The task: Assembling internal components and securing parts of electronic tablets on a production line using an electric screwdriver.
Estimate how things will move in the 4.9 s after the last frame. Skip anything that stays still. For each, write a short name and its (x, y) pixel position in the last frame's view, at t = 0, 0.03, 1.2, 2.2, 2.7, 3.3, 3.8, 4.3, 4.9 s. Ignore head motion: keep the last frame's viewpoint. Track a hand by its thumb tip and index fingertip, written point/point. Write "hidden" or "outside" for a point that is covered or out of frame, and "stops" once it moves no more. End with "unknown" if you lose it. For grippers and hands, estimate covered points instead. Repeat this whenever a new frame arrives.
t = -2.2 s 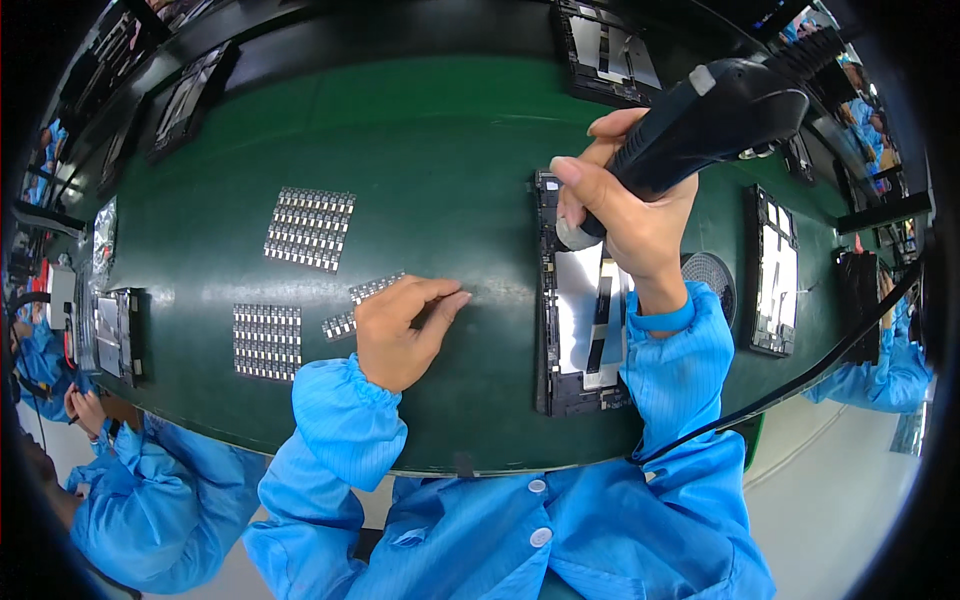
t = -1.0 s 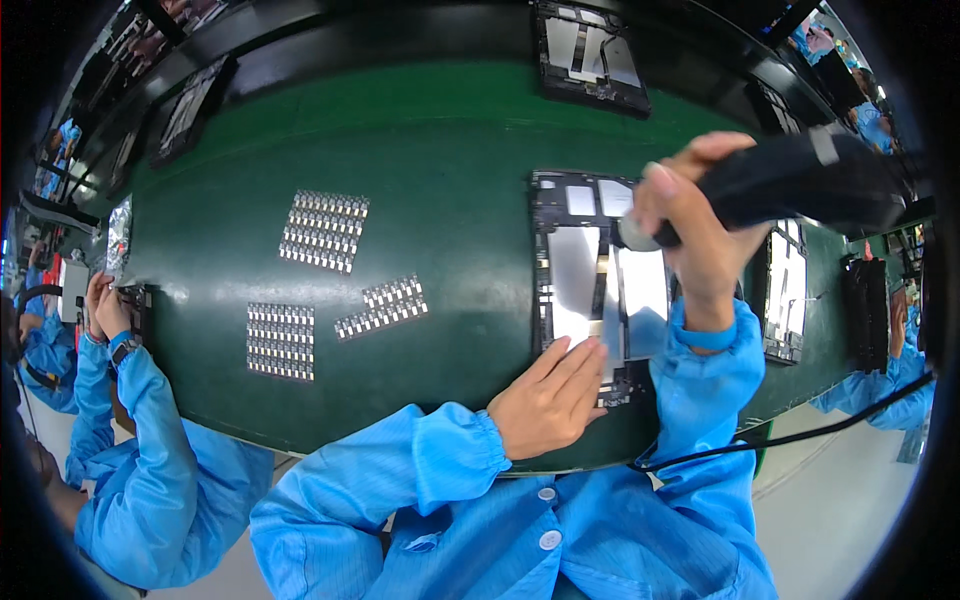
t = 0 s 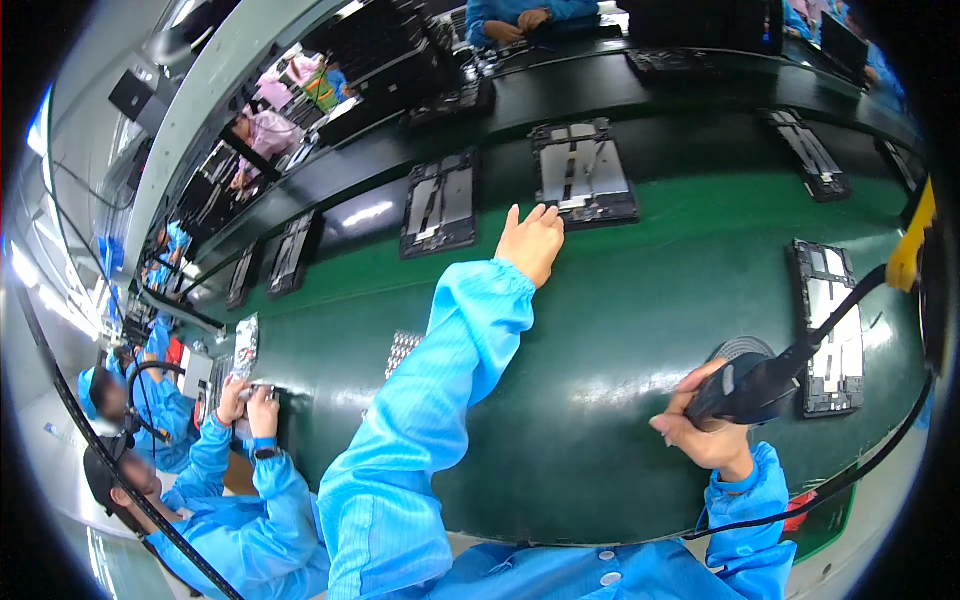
black electric screwdriver: (742, 390) (738, 389) (798, 300) (807, 301) (798, 301) (712, 306) (593, 295) (585, 293) (571, 292)
open tablet with silver batteries: (582, 175) (581, 173) (620, 379) (622, 384) stops
left hand: (538, 252)/(553, 224) (539, 246)/(554, 219) (587, 495)/(593, 462) (587, 484)/(604, 475) (549, 428)/(549, 420) (555, 377)/(553, 373) (565, 365)/(562, 362) stops
right hand: (655, 421)/(684, 386) (653, 426)/(680, 384) (803, 320)/(756, 284) (824, 317)/(768, 274) (812, 317)/(758, 282) (782, 334)/(639, 269) (638, 323)/(542, 279) (630, 320)/(534, 279) (608, 320)/(532, 281)

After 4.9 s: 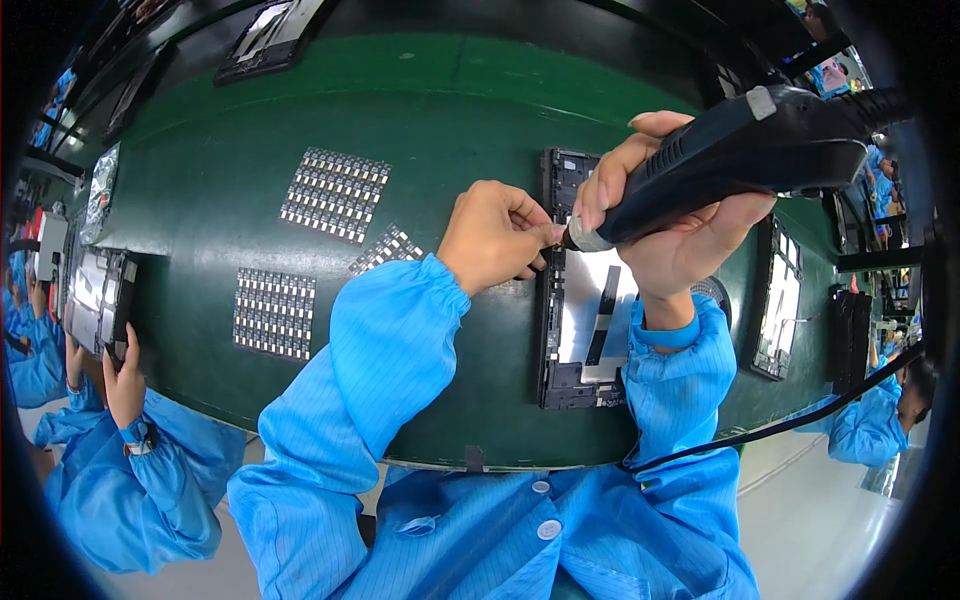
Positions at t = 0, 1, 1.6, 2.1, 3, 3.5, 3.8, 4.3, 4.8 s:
black electric screwdriver: (720, 162) (742, 197) (745, 191) (764, 179) (696, 129) (811, 198) (795, 294) (735, 320) (682, 312)
open tablet with silver batteries: (597, 285) (597, 285) (597, 285) (597, 285) (597, 285) (597, 285) (588, 189) (512, 25) (446, 13)
left hand: (557, 234)/(546, 235) (550, 277)/(539, 254) (544, 269)/(542, 255) (548, 281)/(529, 256) (554, 293)/(523, 270) (574, 405)/(588, 378) (546, 302)/(564, 265) (526, 118)/(524, 79) (621, 100)/(647, 58)
right hand: (787, 225)/(624, 118) (796, 262)/(633, 135) (795, 261)/(619, 139) (811, 240)/(644, 117) (735, 186)/(588, 117) (686, 186)/(730, 126) (719, 303)/(745, 242) (667, 339)/(692, 285) (664, 360)/(692, 293)

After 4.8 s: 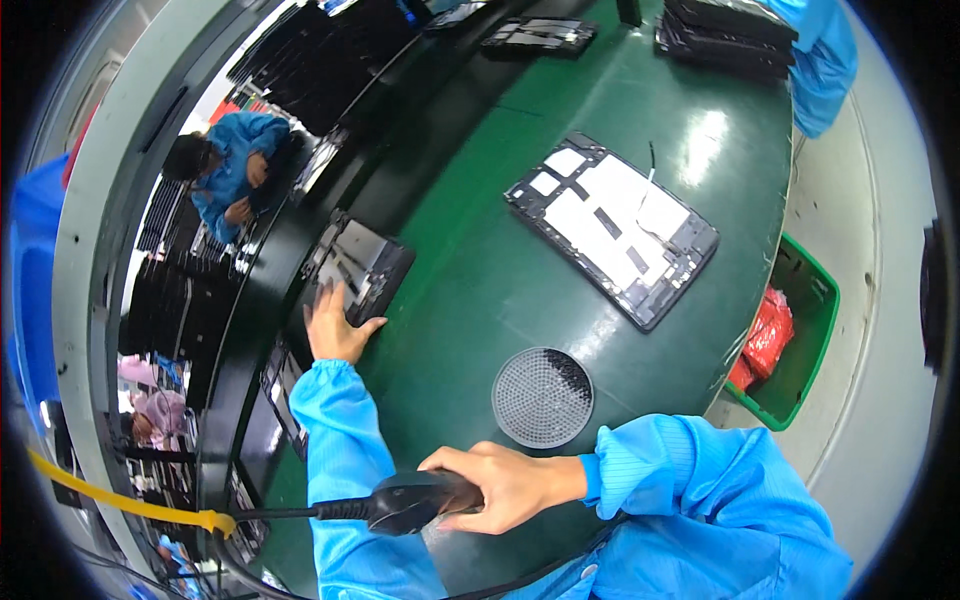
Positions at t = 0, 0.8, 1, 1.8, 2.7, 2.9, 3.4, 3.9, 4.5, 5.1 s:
black electric screwdriver: (420, 501) (450, 375) (461, 393) (482, 392) (525, 303) (518, 308) (493, 295) (500, 295) (441, 415) (339, 441)
open tablet with silver batteries: (357, 270) (409, 445) (408, 453) (408, 453) (461, 442) (463, 446) (475, 454) stops
narrow strip of metal brackets: (389, 547) (389, 547) (389, 547) (424, 536) hidden hidden hidden (420, 539) stops
left hand: (375, 319)/(341, 283) (474, 505)/(448, 479) (404, 543)/(390, 541) (421, 540)/(408, 536) (375, 414)/(372, 420) (379, 408)/(376, 413) (384, 426)/(375, 431) (358, 480)/(348, 475) (416, 495)/(413, 492) (422, 472)/(420, 472)
right hand: (447, 526)/(422, 479) (428, 436)/(411, 374) (438, 430)/(419, 377) (456, 423)/(432, 366) (474, 374)/(475, 325) (465, 372)/(470, 327) (450, 368)/(456, 331) (456, 370)/(459, 330) (416, 434)/(402, 389) (353, 492)/(330, 464)

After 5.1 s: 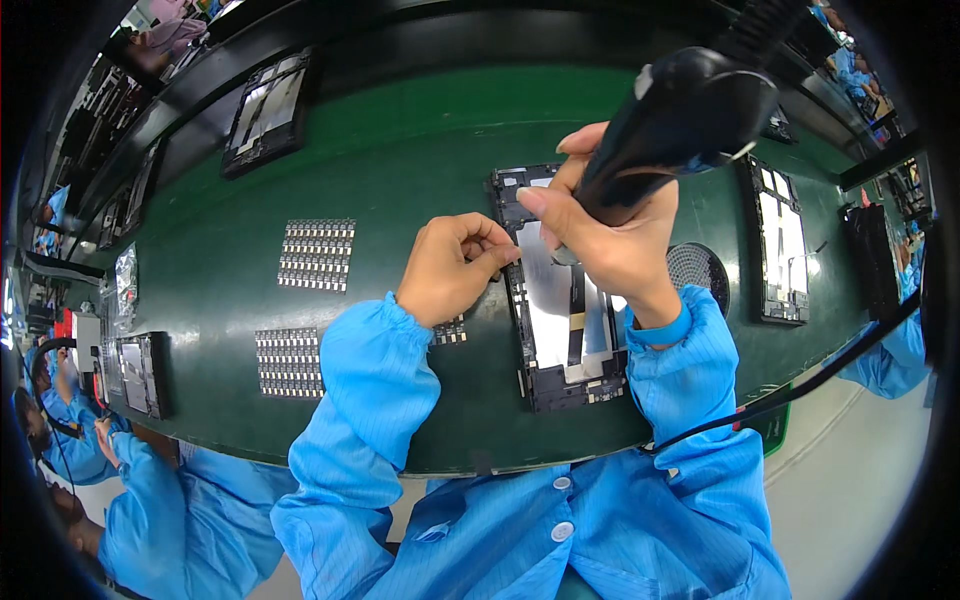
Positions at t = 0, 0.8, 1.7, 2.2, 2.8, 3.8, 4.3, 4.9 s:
black electric screwdriver: (667, 138) (630, 120) (627, 125) (618, 122) (608, 134) (805, 214) (783, 205) (668, 94)
left hand: (512, 252)/(505, 250) (519, 253)/(503, 246) (517, 249)/(510, 247) (513, 247)/(512, 244) (375, 314)/(370, 296) (424, 318)/(418, 309) (467, 308)/(465, 294) (493, 301)/(510, 270)
right hand: (530, 196)/(561, 138) (495, 192)/(522, 137) (495, 187)/(521, 132) (475, 206)/(496, 150) (472, 216)/(488, 163) (731, 200)/(750, 186) (705, 204)/(728, 190) (513, 158)/(541, 106)

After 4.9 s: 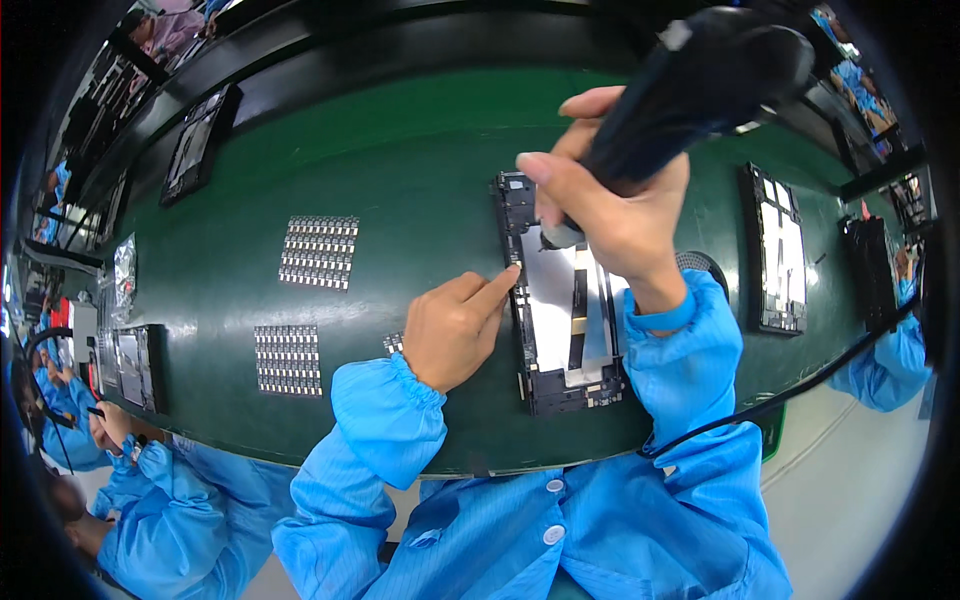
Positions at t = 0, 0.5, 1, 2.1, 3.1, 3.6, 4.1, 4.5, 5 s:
black electric screwdriver: (682, 108) (610, 97) (604, 110) (622, 107) (684, 123) (713, 144) (729, 138) (735, 251) (647, 296)
open tablet with silver batteries: (573, 292) (573, 292) (573, 292) (573, 292) (573, 292) (573, 292) (583, 260) (453, 81) (465, 46)
left hand: (497, 303)/(515, 273) (506, 302)/(522, 269) (470, 272)/(465, 250) (443, 265)/(458, 250) (501, 253)/(497, 255) (520, 343)/(533, 319) (587, 396)/(592, 361) (439, 147)/(428, 131) (573, 131)/(557, 79)
right hand: (528, 162)/(557, 112) (490, 163)/(512, 126) (470, 183)/(496, 148) (490, 167)/(511, 110) (542, 179)/(570, 107) (636, 132)/(665, 75) (653, 122)/(682, 68) (620, 279)/(654, 214) (590, 333)/(605, 284)

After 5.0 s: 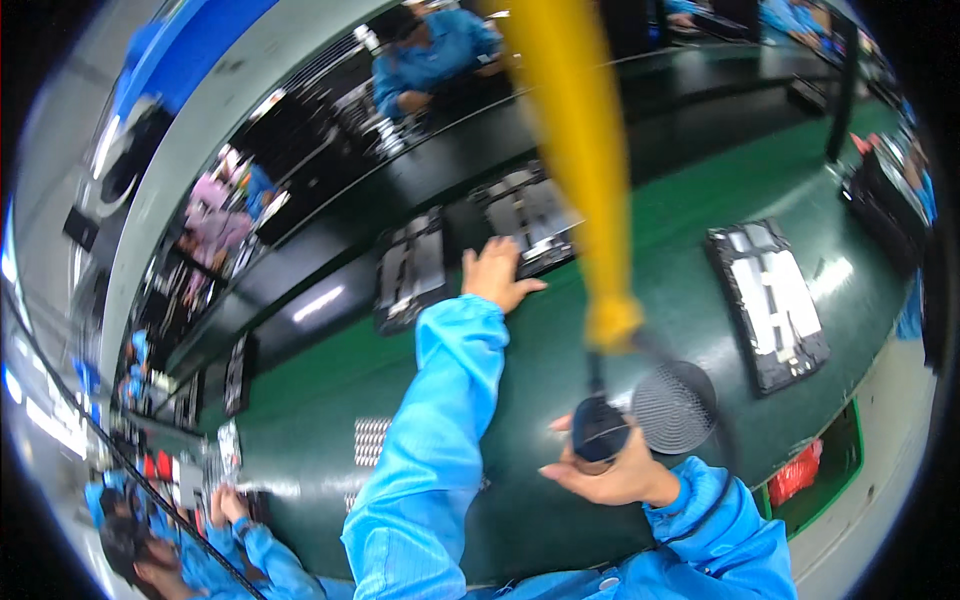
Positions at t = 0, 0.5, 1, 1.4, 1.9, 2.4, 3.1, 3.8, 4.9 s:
black electric screwdriver: (600, 432) (589, 390) (681, 331) (750, 336) (758, 323) (744, 334) (736, 351) (573, 364) (490, 343)
open tablet with silver batteries: (533, 217) (529, 239) (539, 411) (549, 415) (560, 421) (567, 424) stops
left hand: (543, 289)/(515, 248) (508, 304)/(515, 263) (538, 529)/(532, 487) (560, 531)/(538, 467) (503, 457)/(519, 416) (532, 460)/(540, 446) (477, 453)/(472, 444) (509, 415)/(505, 413) (508, 416)/(507, 420)
right hand: (551, 475)/(557, 435) (565, 440)/(583, 406) (606, 381)/(628, 335) (651, 370)/(683, 308) (668, 355)/(693, 325) (652, 366)/(675, 337) (659, 368)/(685, 323) (492, 412)/(503, 362) (441, 400)/(447, 364)

